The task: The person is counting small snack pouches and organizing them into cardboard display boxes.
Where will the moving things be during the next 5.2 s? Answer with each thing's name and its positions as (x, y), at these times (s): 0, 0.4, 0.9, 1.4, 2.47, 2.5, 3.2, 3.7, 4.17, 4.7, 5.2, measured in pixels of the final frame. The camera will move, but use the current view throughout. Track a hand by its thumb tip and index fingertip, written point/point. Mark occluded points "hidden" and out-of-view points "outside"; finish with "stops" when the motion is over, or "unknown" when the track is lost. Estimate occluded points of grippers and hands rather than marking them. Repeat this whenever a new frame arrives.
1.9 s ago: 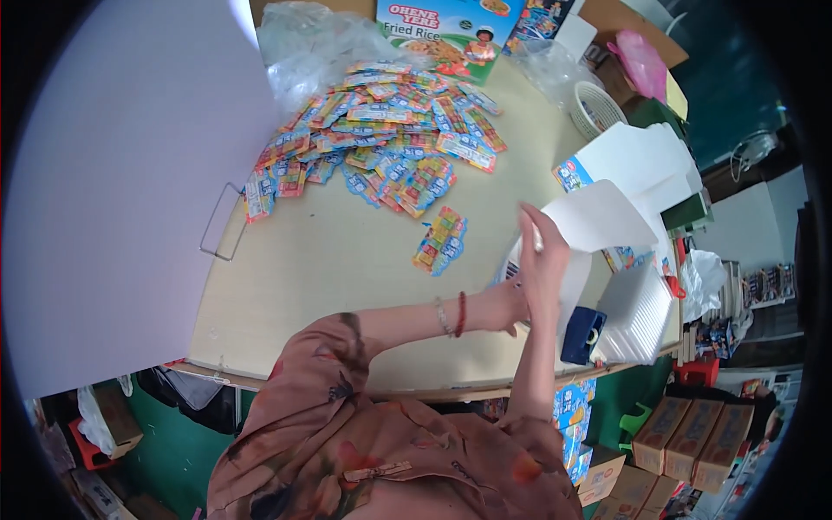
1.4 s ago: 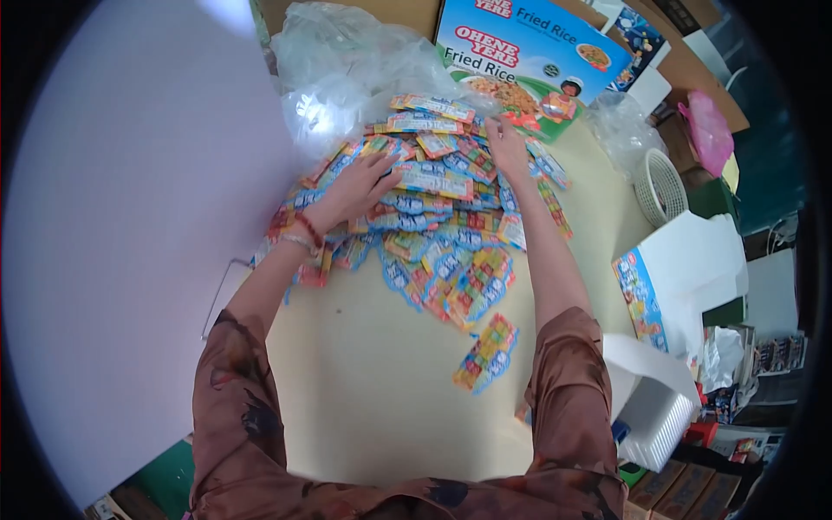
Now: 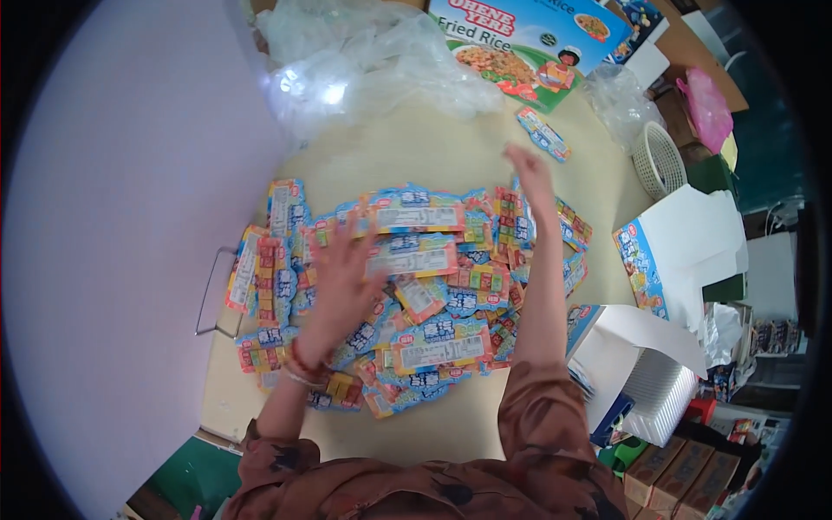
pile of colorful snack pouches: (410, 289) (383, 294) (404, 288) stops
stack of colorful snack pouches: hidden hidden hidden hidden (422, 141) (417, 150) (408, 144) (456, 143) (481, 290) (476, 369) (449, 389)
colorful snack pouch: (543, 134) (524, 135) hidden hidden hidden hidden hidden hidden hidden hidden hidden
left hand: (386, 272)/(375, 225) (319, 268)/(296, 236) (338, 269)/(312, 237) (374, 154)/(340, 122) (367, 168)/(354, 151) (367, 170)/(353, 152) (387, 166)/(381, 137) (350, 176)/(352, 159) (358, 371)/(368, 348) (393, 393)/(390, 381) (407, 400)/(399, 386)
right hand: (507, 151)/(509, 147) (521, 153)/(536, 137) (505, 221)/(528, 203) (471, 215)/(475, 198) (425, 155)/(434, 136) (412, 157)/(424, 137) (395, 169)/(425, 140) (457, 172)/(469, 152) (480, 321)/(500, 291) (476, 396)/(489, 378) (467, 397)/(480, 380)

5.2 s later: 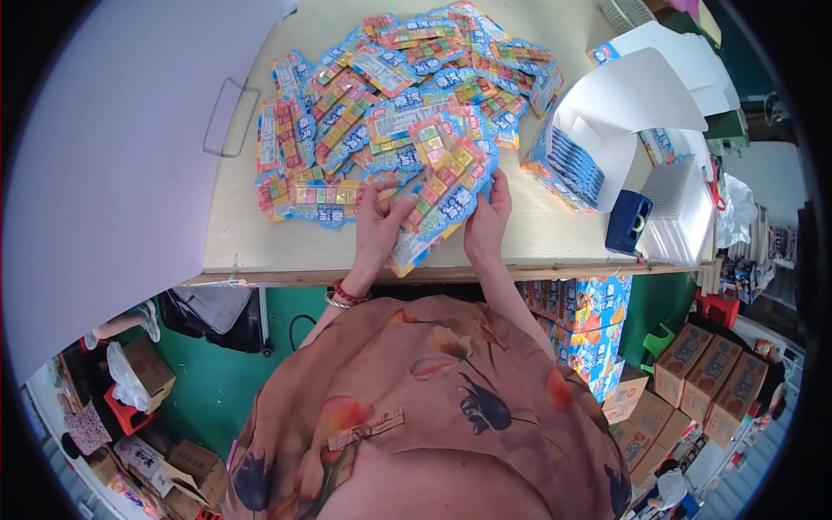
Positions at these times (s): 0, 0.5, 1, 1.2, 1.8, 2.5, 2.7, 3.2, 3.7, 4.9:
stack of colorful snack pouches: (451, 175) (444, 179) (500, 164) (488, 169) (440, 200) (408, 224) (411, 235) (417, 242) (384, 243) (394, 241)
left hand: (410, 196)/(400, 188) (426, 202)/(403, 207) (415, 232)/(411, 232) (369, 228)/(366, 223) (393, 237)/(374, 222) (400, 251)/(373, 195) (399, 259)/(381, 193) (403, 260)/(391, 209) (371, 259)/(361, 232) (376, 263)/(370, 228)
right hand: (473, 182)/(481, 162) (454, 187)/(461, 176) (507, 164)/(511, 154) (497, 180)/(500, 169) (438, 205)/(455, 187) (435, 255)/(421, 196) (443, 257)/(417, 212) (432, 256)/(454, 200) (426, 229)/(416, 191) (459, 104)/(461, 84)

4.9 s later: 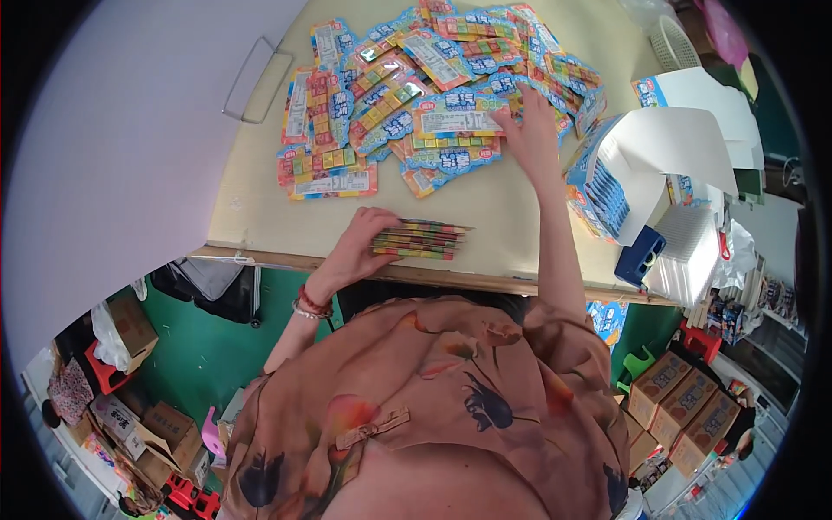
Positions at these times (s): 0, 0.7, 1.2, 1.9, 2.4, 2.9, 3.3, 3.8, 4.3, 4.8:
stack of colorful snack pouches: (419, 239) (421, 242) (421, 243) (425, 239) (425, 241) (429, 240) (431, 246) (431, 241) (442, 233) (439, 231)
left hand: (395, 259)/(396, 222) (398, 254)/(415, 204) (397, 262)/(405, 216) (409, 274)/(398, 219) (390, 267)/(408, 200) (417, 256)/(402, 192) (409, 268)/(420, 216) (410, 262)/(418, 210) (411, 256)/(435, 189) (414, 259)/(421, 180)
right hand: (507, 109)/(513, 90) (441, 199)/(432, 193) (479, 164)/(479, 128) (457, 236)/(454, 218) (489, 132)/(487, 135) (434, 204)/(435, 202) (464, 175)/(435, 161) (483, 171)/(482, 156) (505, 222)/(487, 186) (484, 190)/(468, 189)

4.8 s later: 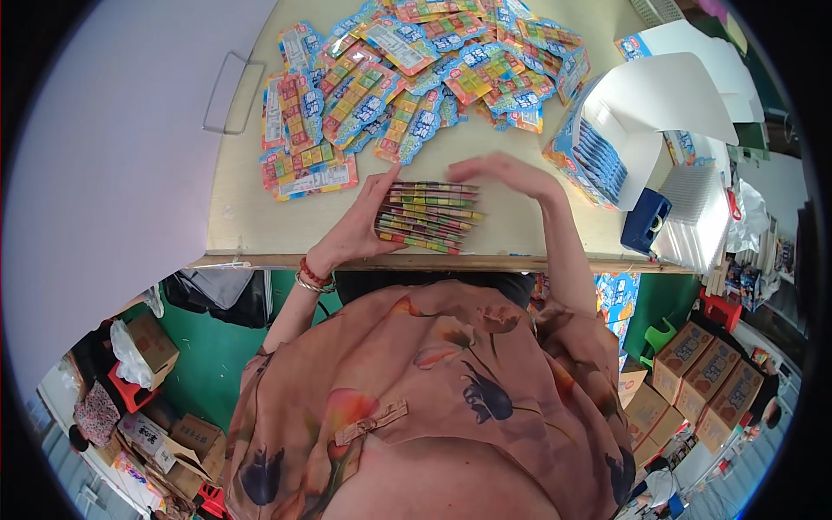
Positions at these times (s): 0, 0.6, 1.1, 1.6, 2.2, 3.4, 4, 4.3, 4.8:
stack of colorful snack pouches: (426, 216) (425, 218) (431, 208) (430, 193) (430, 185) (428, 191) stops
left hand: (404, 247)/(403, 165) (403, 245)/(407, 174) (417, 244)/(380, 152) (418, 230)/(375, 147) (418, 228)/(375, 134) (404, 225)/(392, 148) stops
right hand: (470, 169)/(453, 170) (496, 145)/(493, 135) (460, 185)/(448, 182) (499, 189)/(480, 149) (442, 228)/(485, 150) (477, 194)/(486, 158) (481, 191)/(487, 161) (480, 190)/(485, 161) (480, 198)/(488, 156)

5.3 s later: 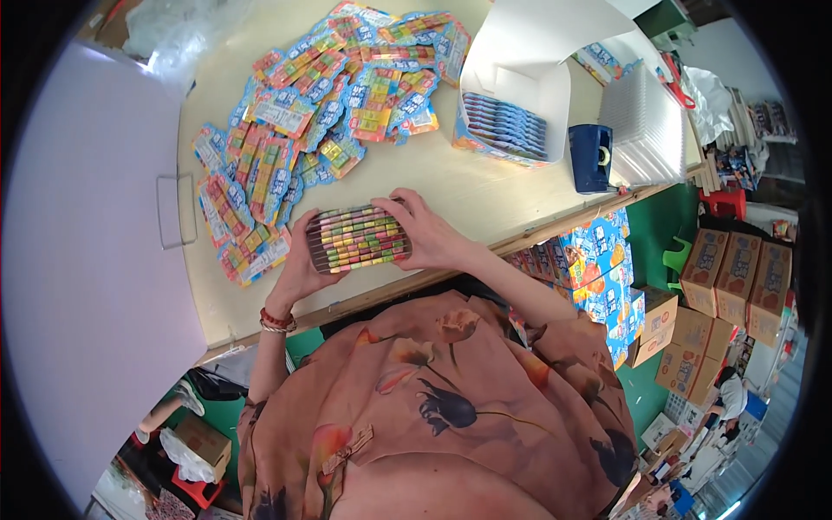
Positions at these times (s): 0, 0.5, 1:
stack of colorful snack pouches: (359, 238) (513, 79) (518, 79)
left hand: (348, 272)/(318, 212) (484, 90)/(495, 34) (487, 94)/(510, 43)
right hand: (398, 259)/(378, 202) (526, 121)/(559, 61) (531, 113)/(548, 60)

